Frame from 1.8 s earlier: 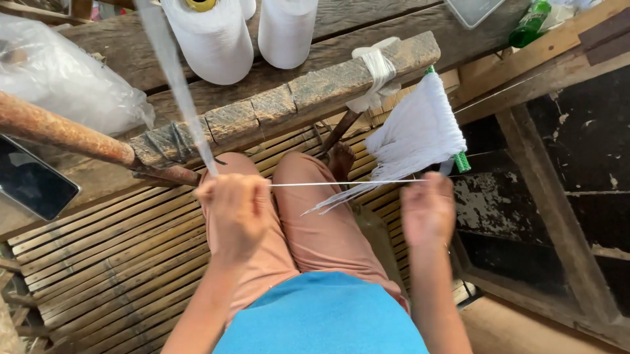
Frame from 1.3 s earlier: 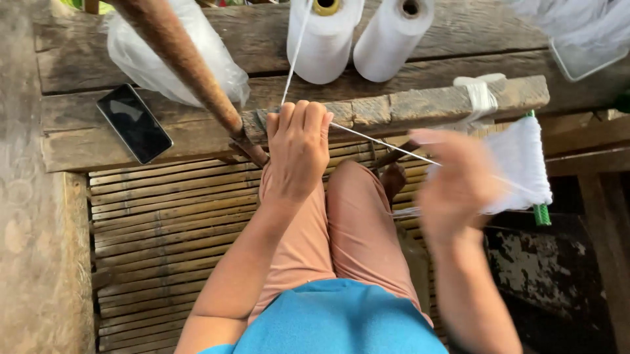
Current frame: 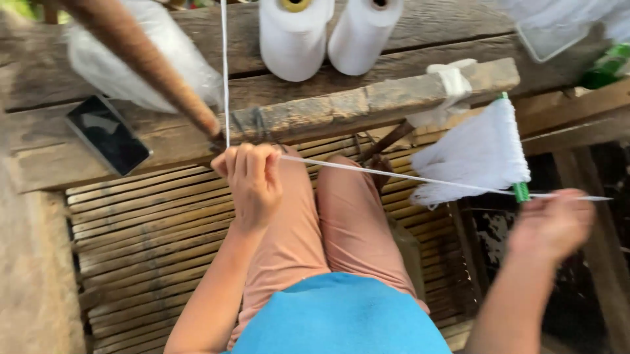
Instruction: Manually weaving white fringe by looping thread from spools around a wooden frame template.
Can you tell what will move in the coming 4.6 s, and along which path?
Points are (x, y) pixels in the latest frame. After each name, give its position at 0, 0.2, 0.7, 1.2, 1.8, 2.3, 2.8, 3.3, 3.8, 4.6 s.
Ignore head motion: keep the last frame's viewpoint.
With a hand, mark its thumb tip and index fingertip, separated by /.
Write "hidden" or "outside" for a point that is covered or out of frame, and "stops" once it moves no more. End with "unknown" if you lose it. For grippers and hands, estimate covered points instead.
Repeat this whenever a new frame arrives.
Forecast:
white thread strand: (310, 161) (323, 128) (270, 125) (313, 156) (264, 103) (328, 171) (326, 121) (311, 150) (327, 138) (345, 186)
left hand: (273, 155)/(274, 160) (293, 114)/(286, 125) (320, 144)/(315, 153) (287, 147)/(283, 153) (317, 122)/(312, 132) (307, 162)/(302, 174) (309, 105)/(299, 120) (352, 183)/(346, 189) (291, 123)/(287, 134) (331, 184)/(330, 189)
right hand: (561, 196)/(559, 204) (584, 144)/(544, 127) (325, 155)/(317, 145) (587, 183)/(580, 197) (328, 156)/(322, 154) (478, 201)/(478, 206) (369, 141)/(357, 141) (363, 178)/(358, 179) unknown

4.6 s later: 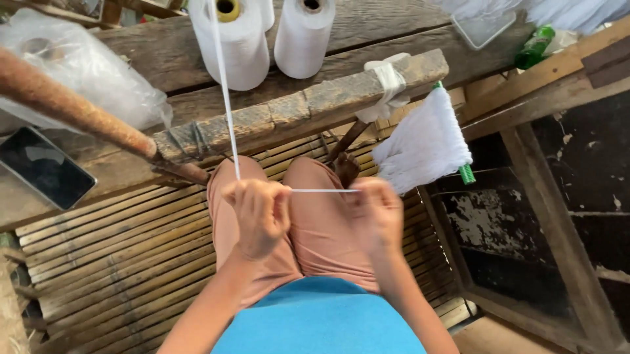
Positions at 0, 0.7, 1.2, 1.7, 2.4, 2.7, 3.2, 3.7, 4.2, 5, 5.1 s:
white thread strand: (300, 190) (261, 123) (257, 184) (279, 131) (271, 167) (288, 135) (267, 164) (284, 142) (252, 168) (283, 129) (234, 127)
left hand: (284, 190)/(284, 195) (251, 114)/(245, 132) (228, 177)/(227, 187) (258, 117)/(251, 133) (231, 163)/(230, 170) (257, 121)/(251, 135) (303, 184)/(298, 192) (248, 128)/(244, 139) (290, 188)/(289, 192) (273, 122)/(266, 138) (287, 140)/(281, 153)
right hand: (363, 186)/(361, 192) (310, 153)/(304, 150) (411, 193)/(413, 195) (320, 142)/(311, 143) (488, 181)/(489, 191) (474, 159)/(423, 142) (317, 179)/(312, 182) (563, 130)/(505, 128) (307, 186)/(305, 191) (323, 145)/(317, 145) (309, 152)/(303, 152)

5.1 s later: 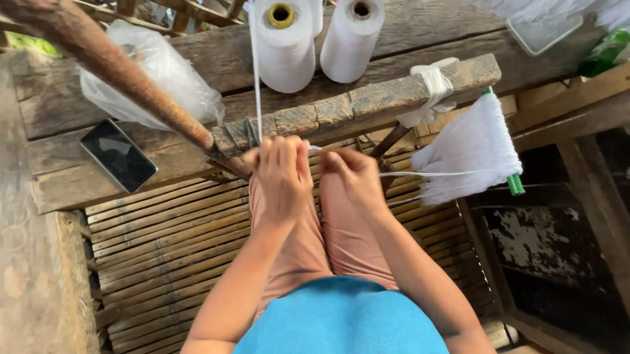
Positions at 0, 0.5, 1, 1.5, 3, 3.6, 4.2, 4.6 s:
white thread strand: (260, 128) (301, 149) (268, 136) (308, 147) (267, 145) (263, 139) (311, 162) (310, 123)
left hand: (308, 143)/(301, 155) (260, 140)/(256, 147) (310, 153)/(303, 164) (274, 138)/(272, 147) (310, 164)/(304, 174) (323, 170)/(317, 176) (263, 156)/(267, 162) (292, 108)/(286, 122)
right hand: (331, 156)/(325, 155) (619, 162)/(593, 172) (320, 159)/(312, 156) (599, 161)/(572, 155) (313, 168)/(308, 163) (322, 185)/(313, 179) (583, 180)/(589, 181) (358, 136)/(346, 137)

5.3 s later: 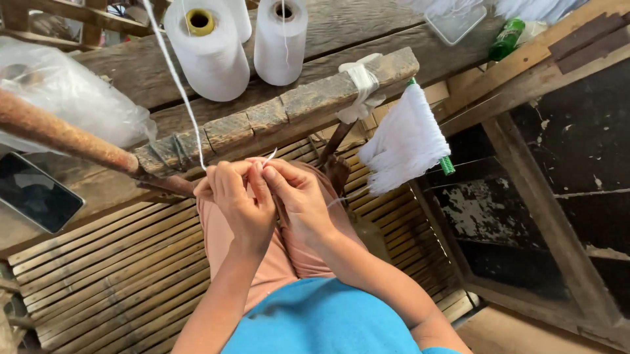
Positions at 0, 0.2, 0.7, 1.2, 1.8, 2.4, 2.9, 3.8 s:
white thread strand: (200, 148) (218, 155) (249, 149) (180, 115) (260, 169) (247, 133) (290, 188) (262, 129)
left hand: (256, 165)/(255, 172) (268, 182)/(266, 189) (205, 144)/(211, 153) (233, 127)/(233, 141) (223, 166)/(222, 173) (227, 118)/(224, 134) (271, 186)/(270, 192) (244, 117)/(236, 130)
right hand: (264, 170)/(255, 166) (291, 177)/(289, 180) (533, 112)/(495, 116) (260, 173)/(255, 170) (451, 174)/(456, 179) (281, 153)/(275, 154) (329, 179)/(326, 183) (303, 132)/(291, 134)

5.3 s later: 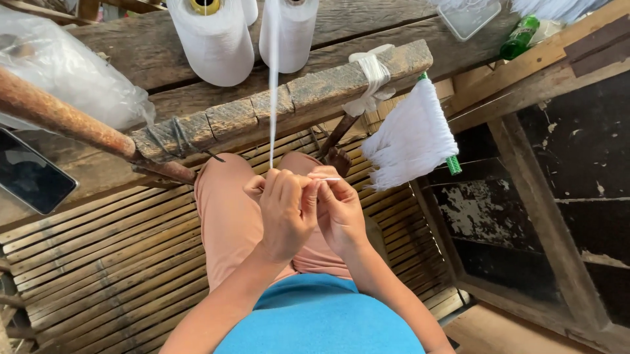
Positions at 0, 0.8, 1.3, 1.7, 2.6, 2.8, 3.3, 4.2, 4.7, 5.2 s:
white thread strand: (272, 152) (255, 128) (251, 108) (204, 129) (257, 116) (259, 114) (193, 116) (263, 115) (257, 113) (225, 133)
left hand: (314, 181)/(308, 190) (226, 115)/(222, 132) (230, 96)/(225, 115) (263, 142)/(258, 152) (230, 99)/(227, 115) (234, 96)/(227, 117) (258, 135)/(256, 148) (238, 101)/(234, 116) (244, 98)/(238, 114) (283, 161)/(281, 172)
right hand: (320, 180)/(309, 179) (445, 95)/(419, 101) (296, 141)/(289, 140) (271, 148)/(262, 141) (353, 122)/(320, 123) (305, 124)/(292, 128) (265, 153)/(255, 145) (337, 118)/(313, 120) (284, 147)/(279, 147) (288, 156)/(284, 159)

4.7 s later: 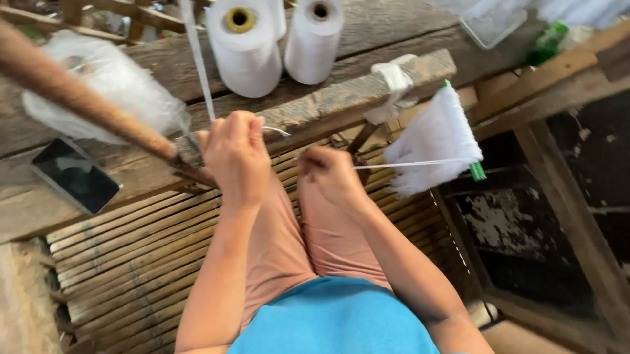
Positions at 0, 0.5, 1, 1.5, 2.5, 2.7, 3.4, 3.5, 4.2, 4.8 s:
white thread strand: (274, 129) (243, 149) (273, 145) (281, 122) (274, 165) (284, 138) (262, 155) (259, 164) (274, 133) (271, 180)
left hand: (261, 117)/(255, 131) (297, 175)/(294, 186) (229, 136)/(233, 149) (258, 112)/(252, 127) (233, 159)/(234, 167) (244, 125)/(243, 139) (307, 183)/(304, 191) (302, 184)/(301, 192) (258, 125)/(252, 138) (234, 175)/(236, 181)
right hand: (299, 161)/(295, 161) (302, 170)/(298, 174) (586, 108)/(573, 108) (322, 126)/(314, 126) (503, 167)/(507, 170) unknown

